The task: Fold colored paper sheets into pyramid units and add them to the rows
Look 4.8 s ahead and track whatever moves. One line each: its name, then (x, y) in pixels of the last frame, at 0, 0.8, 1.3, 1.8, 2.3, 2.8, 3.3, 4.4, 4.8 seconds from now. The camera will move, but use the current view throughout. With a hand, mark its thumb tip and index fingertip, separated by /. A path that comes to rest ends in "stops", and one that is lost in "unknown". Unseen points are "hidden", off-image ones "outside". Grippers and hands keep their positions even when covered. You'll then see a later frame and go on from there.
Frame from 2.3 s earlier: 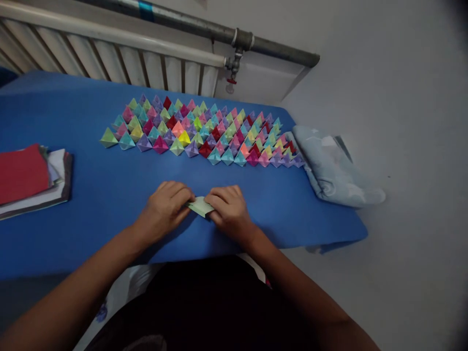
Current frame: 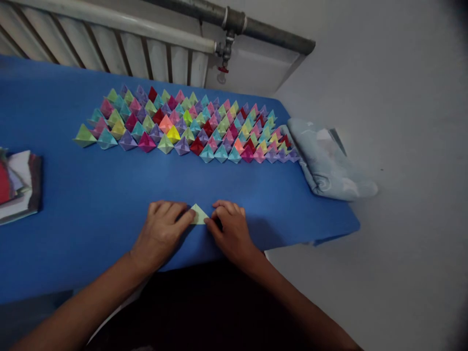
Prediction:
light green folded paper: (198, 215) (194, 215) (191, 215) (193, 213) (193, 213) (196, 214) (199, 214) (194, 235) (197, 242)
left hand: (188, 218)/(193, 216) (181, 225)/(195, 223) (164, 230)/(186, 224) (177, 239)/(195, 225) (178, 234)/(196, 222) (181, 232)/(197, 220) (188, 228)/(195, 219) (189, 225)/(187, 227) (196, 234)/(199, 228)
right hand: (207, 217)/(211, 221) (194, 227)/(190, 214) (192, 222)/(192, 215) (193, 220)/(191, 214) (194, 218)/(191, 210) (204, 234)/(199, 217) (206, 226)/(205, 211) (213, 242)/(213, 240) (207, 248)/(207, 242)

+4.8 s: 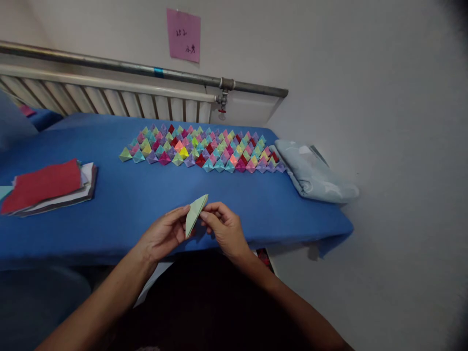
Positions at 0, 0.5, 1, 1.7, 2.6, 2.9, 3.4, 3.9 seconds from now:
light green folded paper: (195, 213) (198, 214) (204, 215) (205, 222) (195, 223) stops
left hand: (195, 208)/(198, 207) (196, 210)/(197, 211) (198, 212)/(198, 216) (200, 211)/(203, 217) (197, 209)/(197, 211) (198, 209)/(199, 210) (202, 211)/(195, 221) (200, 209)/(192, 220)
right hand: (201, 212)/(202, 212) (203, 213)/(204, 212) (206, 214)/(207, 212) (208, 221)/(199, 216) (207, 220)/(206, 215) (199, 222)/(200, 226) (198, 224)/(196, 224) (197, 226)/(201, 234)

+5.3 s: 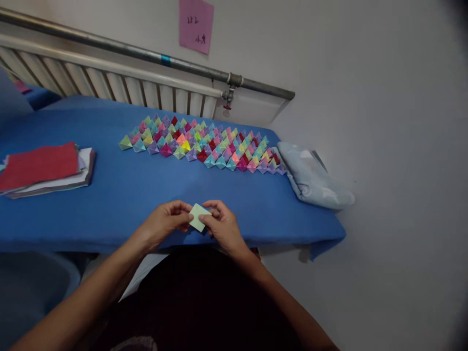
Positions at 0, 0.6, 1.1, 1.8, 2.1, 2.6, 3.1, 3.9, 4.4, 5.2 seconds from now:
left hand: (198, 216)/(194, 213) (190, 216)/(193, 213) (189, 221)/(195, 224) (190, 225)/(192, 223) (190, 223)/(192, 223) (190, 218)/(188, 220) (190, 222)/(195, 222) (190, 222)/(200, 224) (193, 223)/(199, 223) (194, 212)/(190, 218)
right hand: (201, 215)/(203, 206) (203, 216)/(199, 217) (203, 226)/(195, 224) (200, 226)/(197, 225) (202, 224)/(199, 224) (206, 220)/(202, 223) (206, 222)/(198, 222) (206, 224)/(198, 222) (207, 221)/(202, 224) (206, 213)/(205, 219)

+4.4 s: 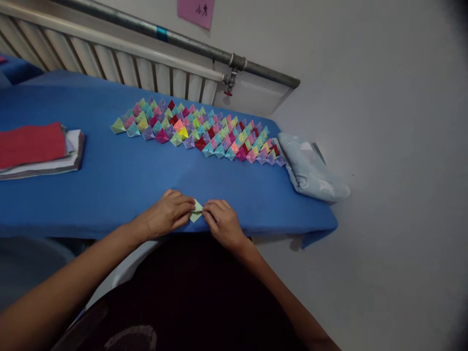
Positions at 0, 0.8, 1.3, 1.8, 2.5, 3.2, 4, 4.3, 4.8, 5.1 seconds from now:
light green folded paper: (196, 211) (194, 210) (193, 210) (194, 209) (196, 211) (198, 192) (202, 199) (197, 208) (197, 212) (197, 212)
left hand: (190, 212)/(196, 211) (191, 201)/(187, 206) (191, 201)/(181, 207) (184, 216)/(199, 212) (193, 205)/(199, 203) (195, 193)/(188, 191) (196, 198)/(197, 201) (188, 211)/(193, 211) (186, 213)/(196, 215) (191, 212)/(195, 217)
right hand: (204, 210)/(199, 213) (204, 202)/(202, 207) (203, 203)/(201, 207) (202, 203)/(201, 207) (205, 206)/(210, 208) (208, 201)/(209, 198) (204, 202)/(201, 201) (203, 215)/(196, 211) (205, 219)/(194, 211) (206, 219)/(195, 211)

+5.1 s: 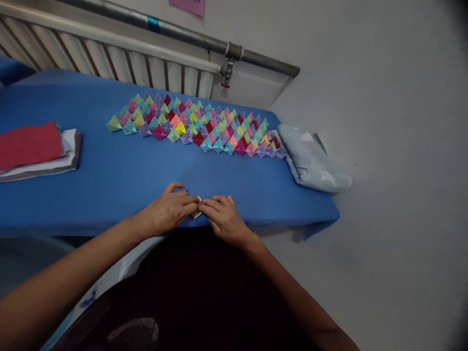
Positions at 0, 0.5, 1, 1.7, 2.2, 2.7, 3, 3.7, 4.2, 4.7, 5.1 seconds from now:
left hand: (191, 208)/(195, 213) (190, 208)/(197, 210) (191, 218)/(200, 213) (194, 210)/(200, 209) (196, 203)/(203, 193) (197, 197)/(200, 188) (198, 196)/(200, 186) (195, 204)/(202, 206) (188, 211)/(202, 209) (184, 215)/(199, 209) (175, 215)/(189, 208)
right hand: (207, 214)/(195, 206) (205, 212)/(200, 208) (206, 211)/(203, 208) (203, 208)/(202, 207) (205, 205)/(205, 207) (207, 201)/(206, 207) (207, 201)/(207, 207) (207, 201)/(207, 206) (212, 202)/(209, 201) (200, 216)/(194, 203) (199, 217)/(194, 204)

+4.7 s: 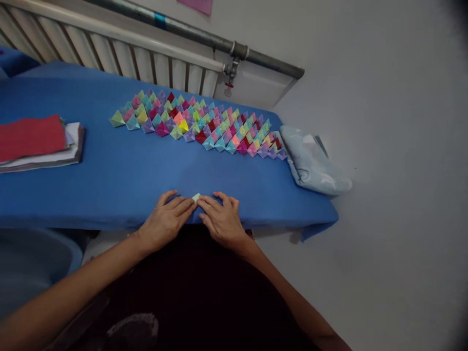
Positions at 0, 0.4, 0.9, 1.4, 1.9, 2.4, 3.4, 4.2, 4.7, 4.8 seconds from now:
light green folded paper: (197, 198) (194, 200) (197, 197) (196, 199) (202, 201) (203, 197) (200, 186) (198, 192) stops
left hand: (185, 212)/(199, 206) (175, 211)/(190, 205) (187, 211)/(199, 203) (190, 211)/(200, 204) (197, 205)/(198, 203) (199, 198)/(201, 199) (198, 189)/(200, 183) (198, 190)/(197, 186) (199, 200)/(195, 185) (199, 203)/(196, 187)
right hand: (200, 213)/(195, 201) (200, 214)/(195, 202) (199, 214)/(195, 200) (194, 215)/(196, 196) (207, 205)/(209, 185) (213, 201)/(212, 189) (205, 191)/(199, 185) (206, 191)/(200, 189) (205, 188)/(205, 187) (199, 191)/(202, 193)

